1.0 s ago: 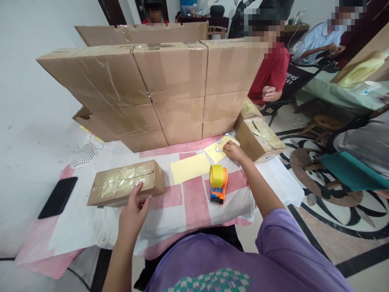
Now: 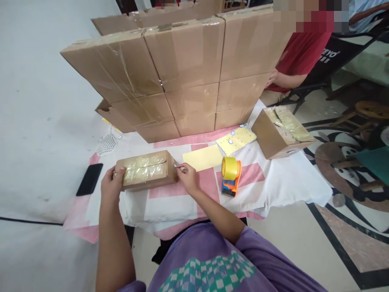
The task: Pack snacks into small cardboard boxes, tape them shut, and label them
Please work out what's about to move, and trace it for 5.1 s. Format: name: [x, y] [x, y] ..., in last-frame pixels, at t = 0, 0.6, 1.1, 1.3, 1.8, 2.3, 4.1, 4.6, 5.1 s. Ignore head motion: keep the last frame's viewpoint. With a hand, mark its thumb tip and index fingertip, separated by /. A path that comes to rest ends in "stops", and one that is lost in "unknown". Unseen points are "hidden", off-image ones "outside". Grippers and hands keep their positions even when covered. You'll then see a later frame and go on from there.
small taped cardboard box: [146, 170] [145, 170] [129, 185] [186, 193] [324, 214] [287, 142] [280, 126] stops
small taped cardboard box: [111, 115] [111, 115] [111, 115] [111, 115] [111, 115] [111, 115] [136, 187] [142, 179] [147, 170]
yellow snack box: hidden hidden hidden hidden hidden hidden [113, 116] [113, 116] [67, 135]
small white and blue label sticker: [177, 165] hidden hidden hidden hidden hidden [288, 149] stops
right hand: [177, 168]/[175, 168] [168, 184]/[170, 162] [157, 205]/[163, 155] unknown

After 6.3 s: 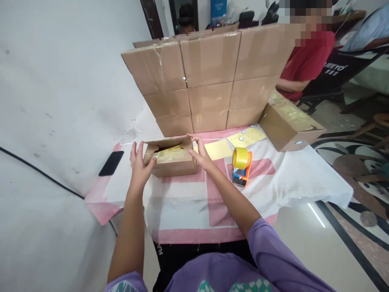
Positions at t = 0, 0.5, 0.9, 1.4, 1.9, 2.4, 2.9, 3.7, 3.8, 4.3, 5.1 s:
orange and blue tape dispenser with yellow tape: [241, 165] [241, 165] [233, 162] [237, 162] [237, 162] [237, 162] [237, 162] [231, 172] [230, 178] [226, 185] [231, 181]
small white and blue label sticker: hidden hidden hidden hidden [195, 153] [205, 154] hidden hidden hidden hidden hidden
left hand: [155, 158]/[144, 142] [179, 160]/[173, 150] [178, 159]/[175, 149] [176, 160]/[175, 149] [173, 162]/[173, 153] [173, 163]/[174, 153] [174, 163]/[174, 153] [225, 173]/[218, 151] [231, 178]/[223, 149] [221, 182]/[220, 168] [233, 206]/[227, 211]
right hand: [188, 149]/[189, 142] [252, 165]/[266, 163] [233, 163]/[234, 160] [240, 157]/[244, 156] [195, 156]/[193, 156] [211, 151]/[209, 152] [245, 137]/[249, 139] [240, 158]/[234, 168] [240, 163]/[229, 171] [232, 171]/[222, 173] [253, 161]/[239, 166]

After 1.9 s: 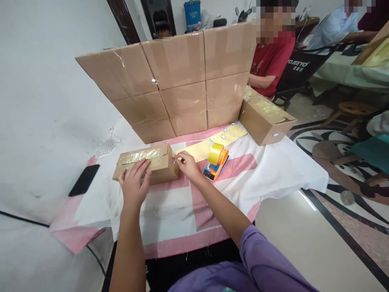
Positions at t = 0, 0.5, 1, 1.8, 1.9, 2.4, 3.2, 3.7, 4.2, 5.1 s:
orange and blue tape dispenser with yellow tape: [216, 162] [216, 162] [216, 162] [211, 173] [210, 180] [206, 188] [212, 182] [221, 181] [252, 251] [225, 162]
small white and blue label sticker: [175, 157] [185, 157] hidden hidden hidden hidden hidden hidden hidden hidden
strip of clear tape: hidden hidden hidden hidden hidden hidden hidden [211, 217] [170, 219] [154, 186]
left hand: [149, 171]/[150, 161] [150, 171]/[151, 161] [150, 172]/[150, 160] [204, 175]/[196, 153] [209, 180]/[202, 150] [200, 185]/[201, 170] [214, 209]/[210, 216] [210, 222]/[205, 227] [169, 214]/[170, 217] [154, 190]/[156, 187]
right hand: [175, 160]/[174, 161] [190, 153]/[189, 155] [226, 135]/[229, 137] [217, 157]/[215, 169] [217, 162]/[210, 173] [208, 173]/[201, 176] [230, 159]/[219, 165] [221, 166]/[221, 168] [284, 209]/[255, 221] [152, 179]/[156, 184]

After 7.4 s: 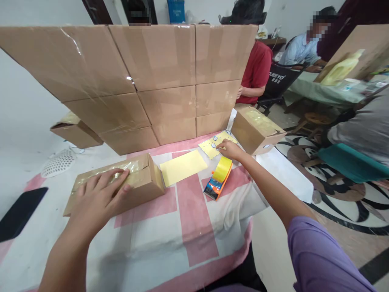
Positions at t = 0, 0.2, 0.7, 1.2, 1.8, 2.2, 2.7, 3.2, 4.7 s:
small taped cardboard box: [119, 185] [118, 185] [118, 186] [116, 187] [118, 188] [116, 189] [117, 187] [116, 186] [223, 169]
small white and blue label sticker: hidden hidden hidden [212, 137] [163, 169] [158, 176] [157, 177] hidden hidden
left hand: [124, 183]/[127, 172] [124, 183]/[128, 172] [125, 185]/[128, 172] [126, 186]/[128, 172] [126, 191]/[118, 171] [125, 195]/[118, 173] [126, 192]/[121, 173] [125, 191]/[121, 173] [74, 278]/[43, 266]
right hand: [220, 150]/[216, 149] [219, 150]/[213, 149] [222, 150]/[221, 151] [211, 137]/[214, 137] [162, 172]/[167, 169] [157, 176]/[160, 176] [158, 180]/[155, 179] [160, 187]/[153, 176] [258, 225]/[306, 175]

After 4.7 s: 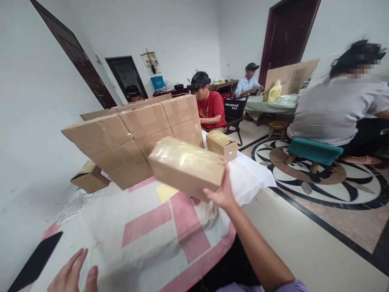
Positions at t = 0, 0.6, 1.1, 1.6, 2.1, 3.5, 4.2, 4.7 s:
small taped cardboard box: [187, 168] [243, 162] [229, 147] stops
small taped cardboard box: [89, 178] [89, 178] [89, 178] [89, 178] [88, 174] [128, 220] [125, 221] [124, 220]
left hand: [98, 271]/[85, 248] [133, 241]/[132, 228] [129, 240]/[131, 228] [94, 178]/[86, 182] [96, 170]/[93, 173] [85, 260]/[94, 256] [121, 240]/[128, 221] [126, 242]/[131, 219]
right hand: [203, 188]/[222, 157] [241, 171]/[264, 156] [226, 158]/[244, 145] [230, 174]/[238, 166] [231, 174]/[240, 170] [148, 226]/[154, 189] [147, 231]/[154, 192] [145, 231]/[154, 190]

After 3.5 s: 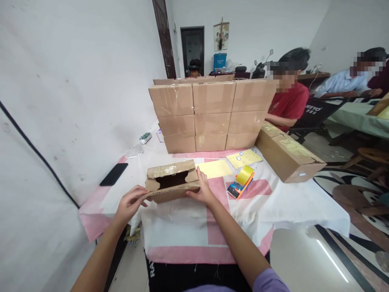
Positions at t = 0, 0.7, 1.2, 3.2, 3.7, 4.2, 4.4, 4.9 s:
small taped cardboard box: [173, 182] [171, 181] [171, 180] hidden hidden [167, 187] [163, 189] [165, 183]
small green and white carton: [145, 138] [145, 138] [145, 138] [145, 138] [138, 135] [147, 152] [144, 150] [175, 179]
left hand: [145, 195]/[149, 195] [171, 196]/[175, 183] [173, 200]/[177, 183] [146, 143]/[139, 142] [142, 136]/[135, 133] [151, 152]/[145, 150] [147, 150]/[142, 148] [171, 185]/[172, 180]

